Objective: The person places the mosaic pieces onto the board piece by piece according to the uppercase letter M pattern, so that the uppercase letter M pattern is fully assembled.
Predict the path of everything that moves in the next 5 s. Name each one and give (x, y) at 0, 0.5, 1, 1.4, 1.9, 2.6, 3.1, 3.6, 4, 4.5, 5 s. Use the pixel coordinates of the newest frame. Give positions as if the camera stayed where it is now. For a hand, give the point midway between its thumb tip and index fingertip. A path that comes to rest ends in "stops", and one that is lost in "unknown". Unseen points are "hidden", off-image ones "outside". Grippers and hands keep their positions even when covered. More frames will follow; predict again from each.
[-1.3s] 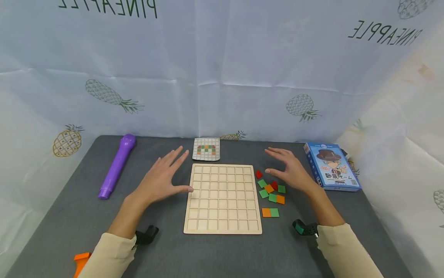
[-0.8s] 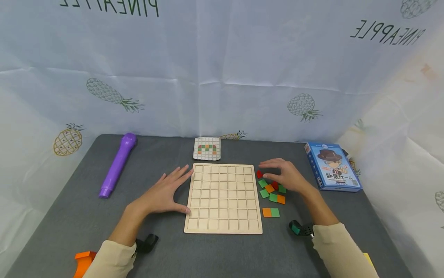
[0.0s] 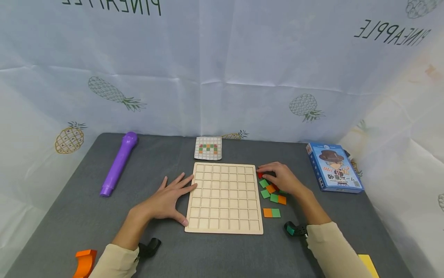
red quarter-circle tile: (260, 175) (262, 176) (262, 176) (260, 172) (244, 174) (225, 178) (214, 178) (209, 180) stops
right hand: (261, 175) (263, 177) (264, 178) (259, 175) (242, 176) (222, 179) (213, 179) (208, 184) stops

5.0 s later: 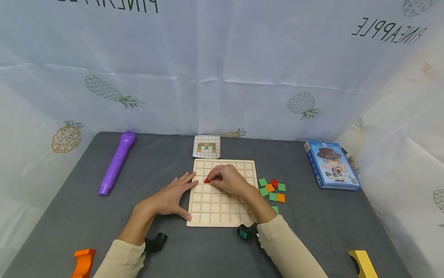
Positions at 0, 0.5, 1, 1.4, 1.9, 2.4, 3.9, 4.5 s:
right hand: (207, 184) (209, 183) (212, 180) (213, 180) (238, 175) (262, 177) (264, 187) (264, 187)

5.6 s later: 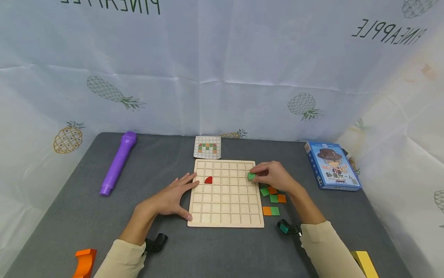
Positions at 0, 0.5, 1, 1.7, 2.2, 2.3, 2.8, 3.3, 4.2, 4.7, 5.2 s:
green square tile: (251, 176) (234, 179) (220, 179) stops
right hand: (251, 178) (234, 181) (219, 181) (215, 183) (215, 184) (215, 184) (214, 184) (215, 185) (230, 178) (248, 177) (265, 181)

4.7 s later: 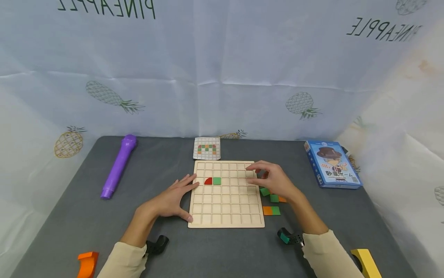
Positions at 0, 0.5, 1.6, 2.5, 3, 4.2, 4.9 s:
orange square tile: (272, 189) (272, 189) (272, 189) (274, 191) (275, 191) (268, 183) (249, 180)
right hand: (248, 177) (265, 180) (272, 191) (272, 194) (273, 195) (268, 185) (248, 182)

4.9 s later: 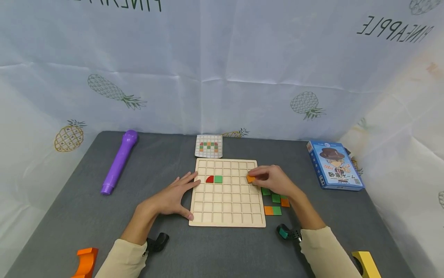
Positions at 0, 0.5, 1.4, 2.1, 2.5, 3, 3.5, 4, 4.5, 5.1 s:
orange square tile: (251, 179) (235, 179) (227, 179) stops
right hand: (250, 181) (234, 181) (225, 182) (225, 183) (225, 183) (225, 184) (233, 183) (249, 184) (266, 183) (267, 192)

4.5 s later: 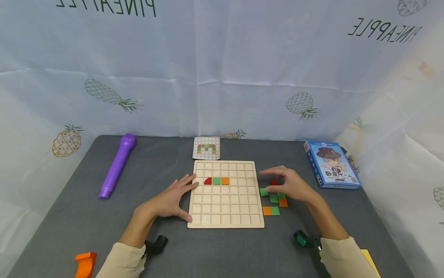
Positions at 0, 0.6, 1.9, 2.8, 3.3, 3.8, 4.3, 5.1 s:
green square tile: (264, 192) (264, 192) (265, 189) (254, 179) (242, 179) (234, 180) stops
right hand: (264, 184) (264, 193) (265, 192) (253, 182) (242, 181) (233, 183) stops

